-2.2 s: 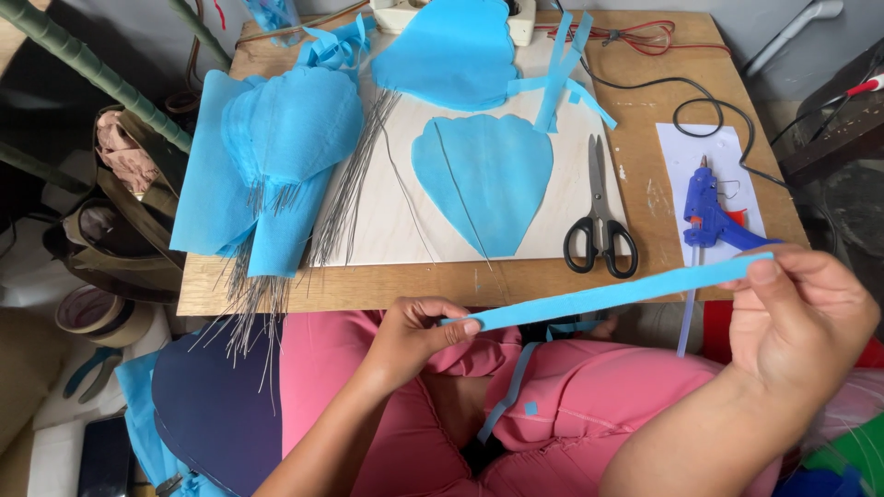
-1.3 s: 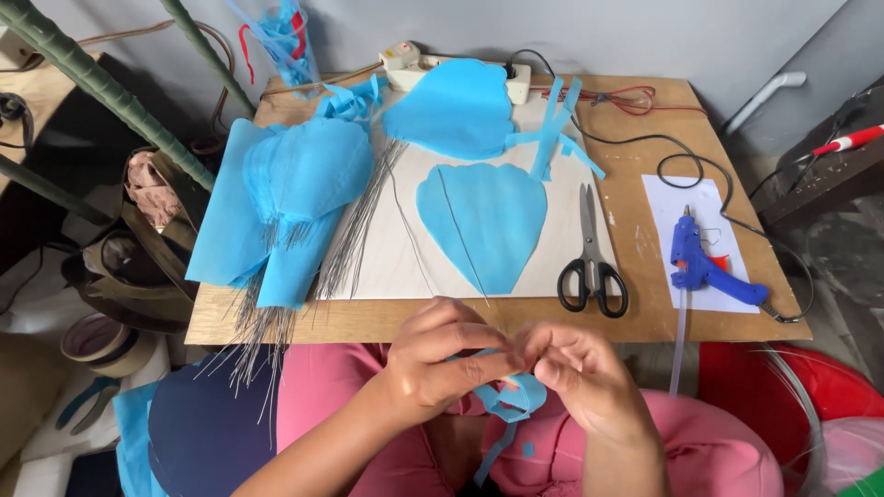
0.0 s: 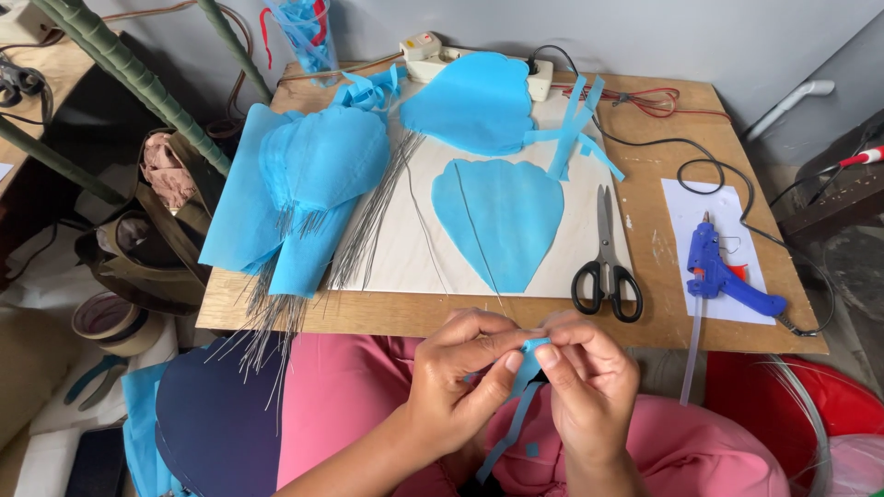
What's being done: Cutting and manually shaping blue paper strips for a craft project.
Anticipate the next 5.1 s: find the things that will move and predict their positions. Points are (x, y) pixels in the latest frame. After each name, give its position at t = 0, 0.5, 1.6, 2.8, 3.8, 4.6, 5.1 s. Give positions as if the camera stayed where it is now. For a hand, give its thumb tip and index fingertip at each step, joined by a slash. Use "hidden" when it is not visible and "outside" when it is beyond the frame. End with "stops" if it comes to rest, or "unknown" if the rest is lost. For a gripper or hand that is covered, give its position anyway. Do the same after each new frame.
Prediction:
black-handled scissors: (606, 258) (606, 258) (606, 258) (606, 258) (606, 258) (609, 257) (653, 248)
blue paper strip: (525, 362) (511, 352) (511, 343) (435, 207) (485, 318) (472, 314) (465, 337)
left hand: (515, 356)/(537, 333) (522, 349)/(539, 325) (505, 294)/(518, 278) (414, 125)/(432, 123) (471, 261)/(494, 268) (472, 273)/(493, 273) (454, 267)/(474, 249)
right hand: (545, 349)/(550, 347) (538, 343)/(543, 347) (527, 326)/(529, 324) (520, 312)/(508, 292) (611, 299)/(635, 289) (590, 293)/(626, 274) (637, 309)/(651, 255)

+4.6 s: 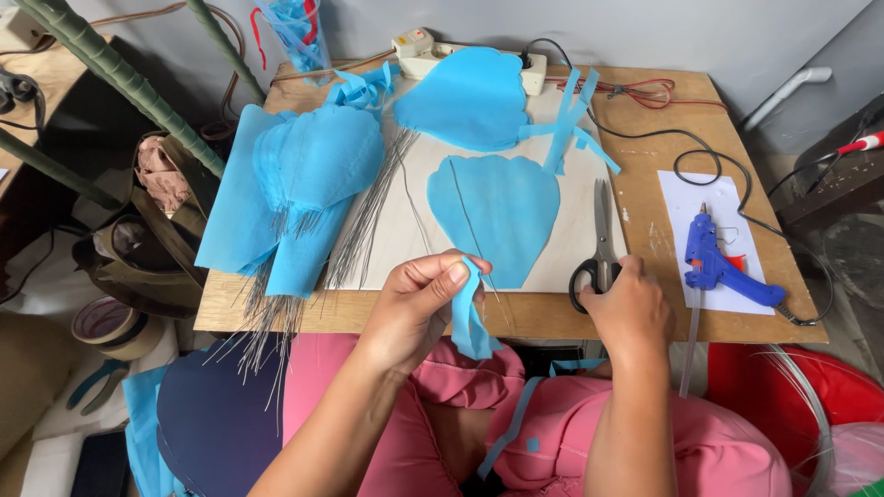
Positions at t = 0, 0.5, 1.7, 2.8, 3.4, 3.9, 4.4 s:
black-handled scissors: (604, 253) (645, 242) (546, 374) (664, 318) (600, 305) (622, 258) (618, 253)
blue paper strip: (467, 312) (460, 336) (444, 313) (441, 332) (525, 359) (560, 159) (602, 85)
left hand: (466, 272)/(487, 271) (447, 266)/(467, 247) (461, 286)/(458, 274) (467, 304)/(469, 300) (537, 356)/(544, 338) (530, 163)/(533, 168) (589, 109)/(577, 86)
right hand: (587, 289)/(623, 268) (633, 303)/(646, 250) (567, 399)/(528, 400) (641, 372)/(619, 327) (552, 344)/(577, 310) (621, 286)/(629, 267) (617, 279)/(628, 250)

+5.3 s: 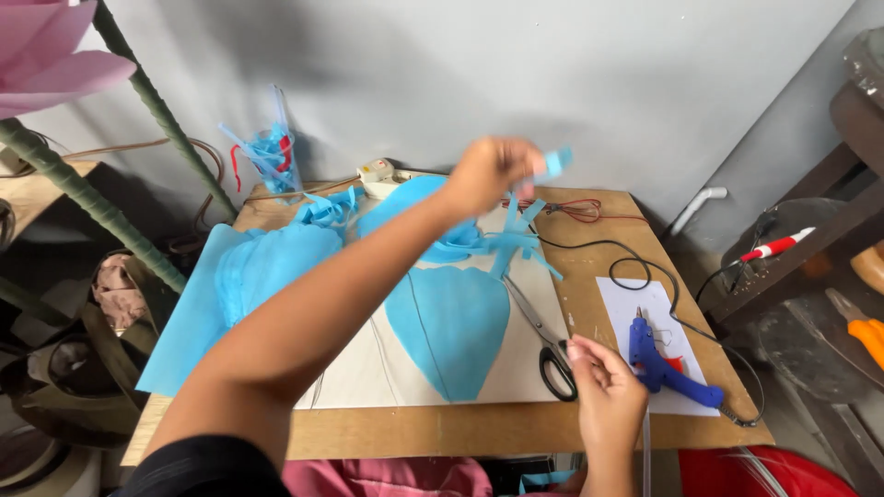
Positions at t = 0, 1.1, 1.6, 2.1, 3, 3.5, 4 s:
long blue paper strip: (326, 210) (326, 210) (338, 200) (294, 159) (439, 397) (518, 435) (564, 381)
looped blue paper strip: hidden hidden hidden (362, 211) (363, 229) stops
left hand: (540, 164)/(542, 175) (327, 243)/(327, 240) (323, 175)/(322, 176) (275, 83)/(267, 86) (485, 447)/(493, 446) (427, 376)/(439, 378) (311, 276)/(338, 265)

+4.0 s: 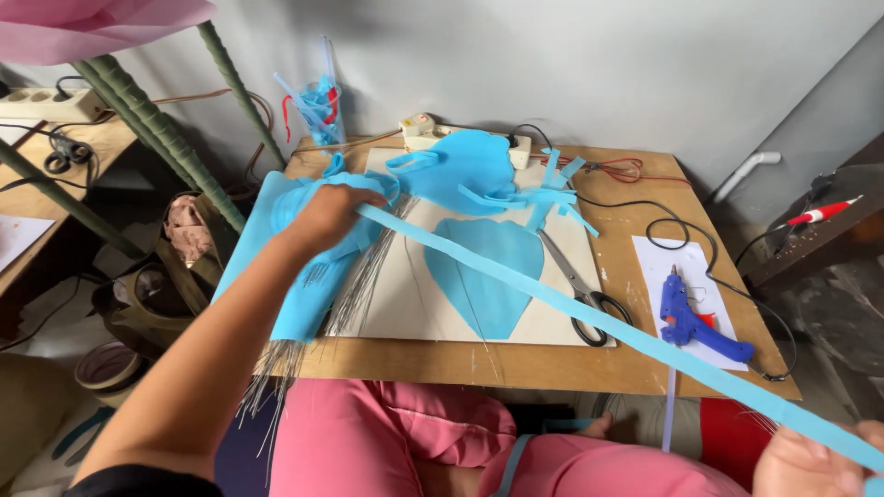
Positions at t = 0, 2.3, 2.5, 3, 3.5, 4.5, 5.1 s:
long blue paper strip: (594, 318) (509, 446) (481, 426) (485, 388) (499, 400) (504, 395) (507, 384)
left hand: (359, 214)/(383, 205) (484, 384)/(478, 369) (483, 383)/(485, 376) (491, 354)/(491, 339) (515, 374)/(519, 359) (508, 381)/(520, 366) (516, 375)/(518, 382)
right hand: (877, 458)/(881, 452) (563, 434)/(572, 427) (477, 396)/(476, 397) (480, 381)/(476, 384) (529, 382)/(536, 371) (530, 374)/(532, 367) (528, 373)/(533, 367)

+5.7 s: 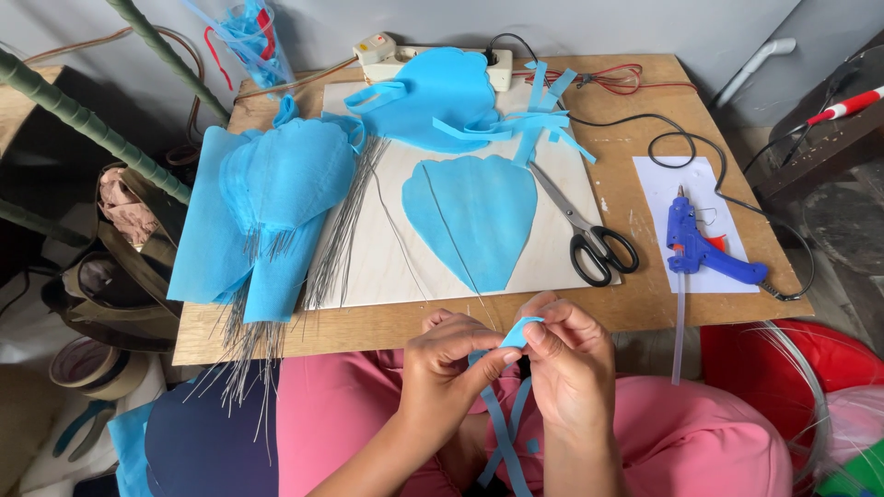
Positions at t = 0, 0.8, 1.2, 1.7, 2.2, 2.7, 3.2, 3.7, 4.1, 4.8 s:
long blue paper strip: (500, 356) (545, 341) (576, 312) (587, 308) (581, 324) (508, 382) (505, 381) (511, 381) (512, 389) (515, 395)
left hand: (521, 354)/(514, 353) (513, 390)/(539, 382) (491, 363)/(502, 381) (481, 354)/(477, 371) (482, 383)/(484, 393) (506, 395)/(503, 394) (519, 392)/(519, 387) (511, 384)/(516, 376) (515, 388)/(508, 379) (506, 388)/(509, 389)
right hand: (530, 329)/(538, 325) (622, 277)/(626, 276) (684, 255)/(689, 259) (709, 261)/(717, 269) (687, 263)/(699, 268) (560, 400)/(550, 357) (532, 371)/(533, 377) (528, 366)/(527, 375) (521, 371)/(514, 383) (514, 377)/(510, 385)

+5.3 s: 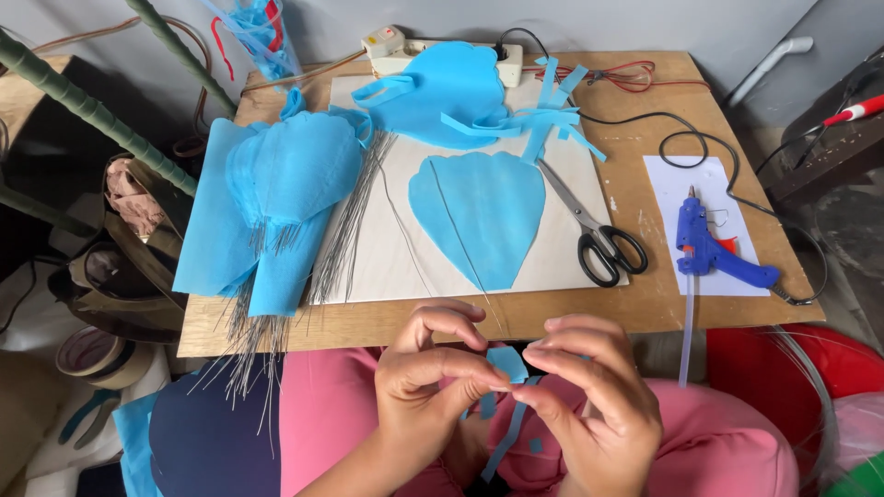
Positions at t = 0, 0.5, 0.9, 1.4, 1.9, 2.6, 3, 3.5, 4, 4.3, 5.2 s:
long blue paper strip: (506, 367) (513, 379) (509, 392) (517, 381) (509, 371) (507, 364) (505, 365) (503, 362) (510, 360) (509, 357) (543, 337)
left hand: (497, 371)/(503, 378) (518, 395)/(513, 373) (524, 453)/(548, 384) (523, 384)/(534, 388) (521, 381)/(536, 379) (521, 386)/(526, 390) (510, 385)/(508, 395) (506, 377)/(535, 376) (507, 374)/(519, 403) (495, 373)/(497, 408) (487, 370)/(480, 413)
right hand: (517, 387)/(531, 354) (538, 382)/(532, 372) (552, 389)/(537, 387) (542, 375)/(527, 371) (531, 362)/(527, 357) (531, 356)/(526, 349) (547, 348)/(548, 340) (540, 339)/(542, 337) (549, 330)/(555, 323) (556, 316)/(561, 308) (659, 268)/(660, 266)

